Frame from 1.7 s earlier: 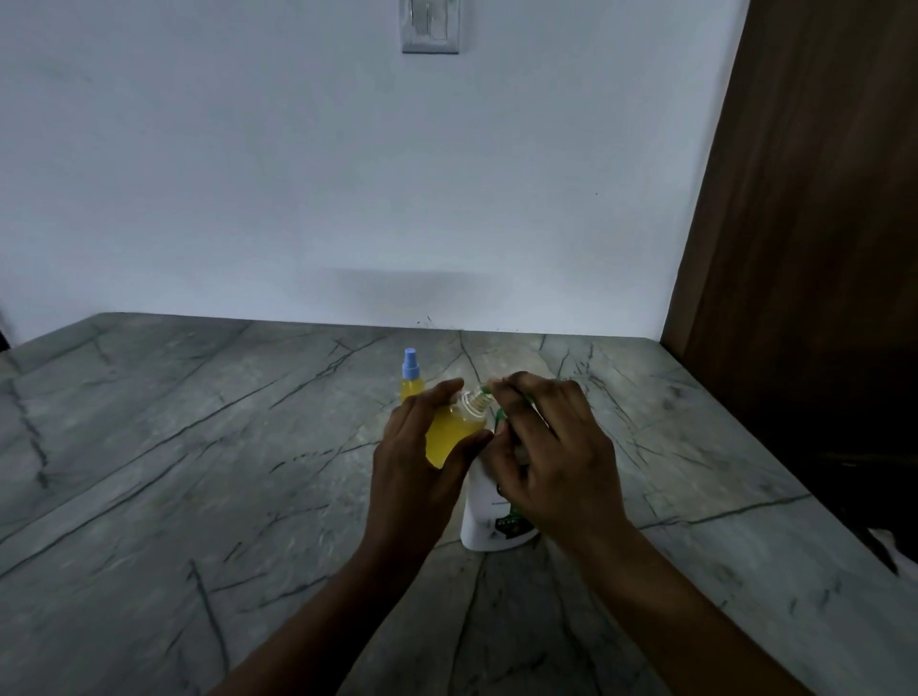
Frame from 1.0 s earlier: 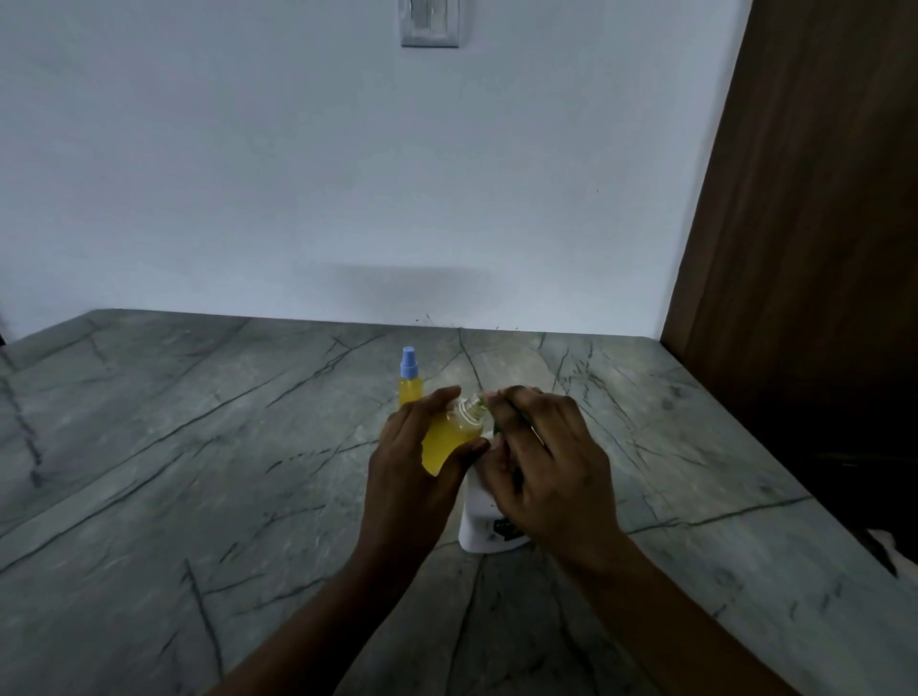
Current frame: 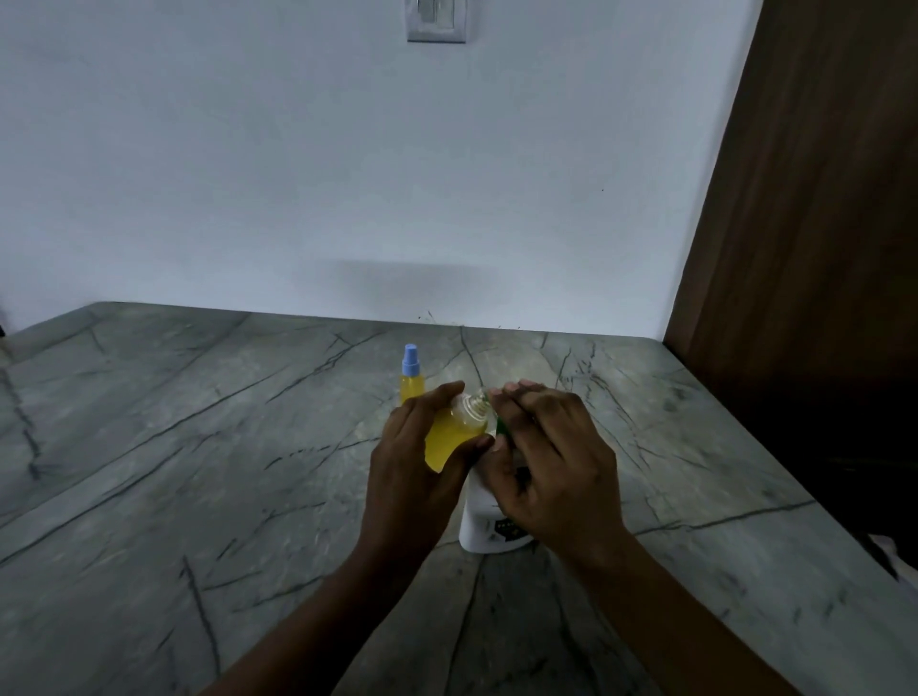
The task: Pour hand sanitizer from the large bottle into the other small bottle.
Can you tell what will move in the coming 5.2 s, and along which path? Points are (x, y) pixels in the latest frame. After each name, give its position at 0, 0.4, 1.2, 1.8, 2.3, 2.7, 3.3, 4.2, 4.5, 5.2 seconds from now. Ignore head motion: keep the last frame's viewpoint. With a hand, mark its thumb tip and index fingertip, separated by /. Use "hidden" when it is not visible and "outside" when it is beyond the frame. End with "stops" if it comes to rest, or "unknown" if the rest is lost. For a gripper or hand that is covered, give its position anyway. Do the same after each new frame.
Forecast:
right hand: (496, 418)/(503, 383) (499, 420)/(504, 380) (494, 429)/(501, 392) (500, 421)/(502, 380) (498, 430)/(500, 392) (497, 424)/(502, 377) (503, 418)/(502, 384) (497, 419)/(503, 377) (502, 413)/(501, 382) (511, 394)/(492, 374)

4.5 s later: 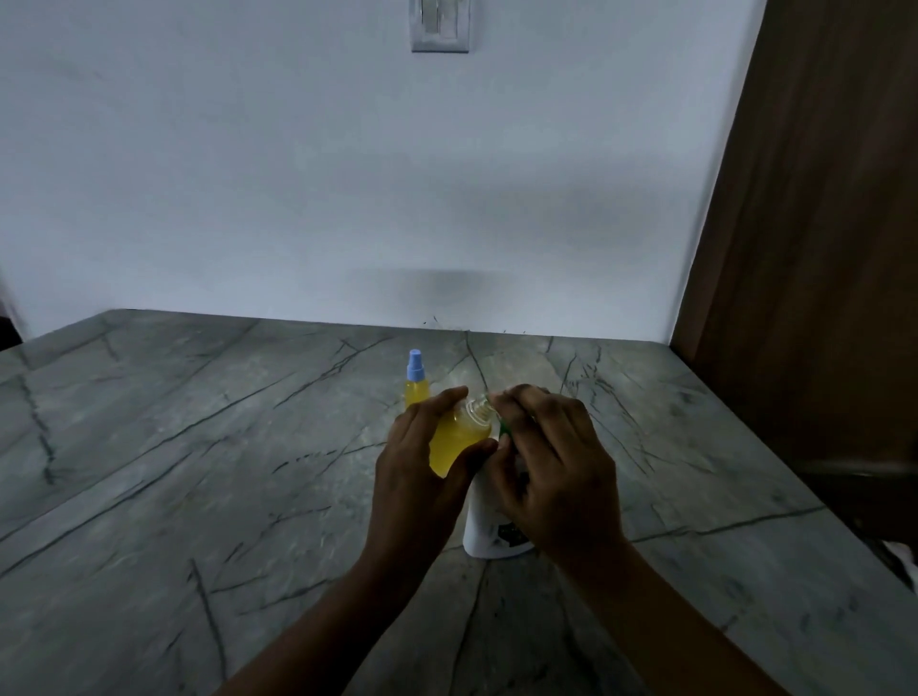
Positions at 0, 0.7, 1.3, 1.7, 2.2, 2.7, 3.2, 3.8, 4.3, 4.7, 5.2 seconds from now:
small open clear bottle of yellow liquid: (456, 438) (455, 428) (453, 432) (458, 417) (460, 419) (460, 427) (457, 425) (456, 423) (457, 423) (458, 431) (455, 422)
left hand: (495, 451)/(470, 390) (492, 432)/(467, 381) (491, 439)/(472, 389) (491, 426)/(471, 374) (491, 428)/(470, 374) (497, 437)/(472, 383) (485, 432)/(467, 381) (488, 429)/(468, 376) (491, 434)/(472, 378) (491, 440)/(470, 386) (489, 430)/(468, 377)
right hand: (503, 417)/(504, 387) (513, 398)/(495, 379) (511, 401)/(512, 372) (507, 405)/(513, 378) (496, 406)/(508, 377) (505, 418)/(512, 389) (494, 416)/(507, 381) (501, 405)/(506, 376) (499, 413)/(507, 378) (499, 426)/(509, 391) (499, 410)/(502, 374)

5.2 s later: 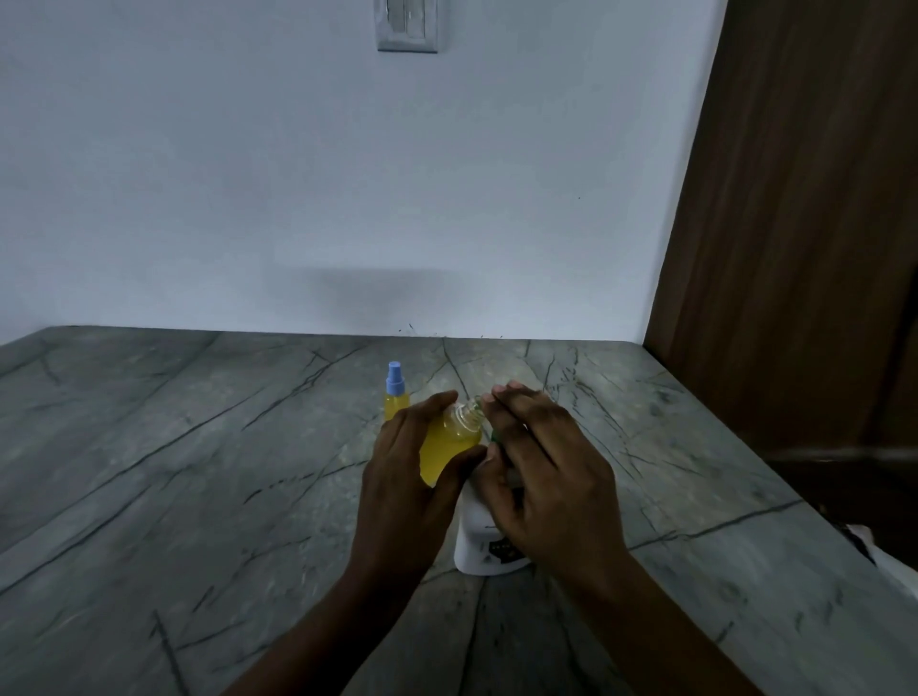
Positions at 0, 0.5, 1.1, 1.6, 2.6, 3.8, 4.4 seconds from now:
right hand: (494, 432)/(493, 391) (492, 440)/(494, 405) (497, 433)/(493, 394) (495, 437)/(494, 400) (492, 439)/(494, 397) (494, 433)/(491, 392) (496, 444)/(492, 412)

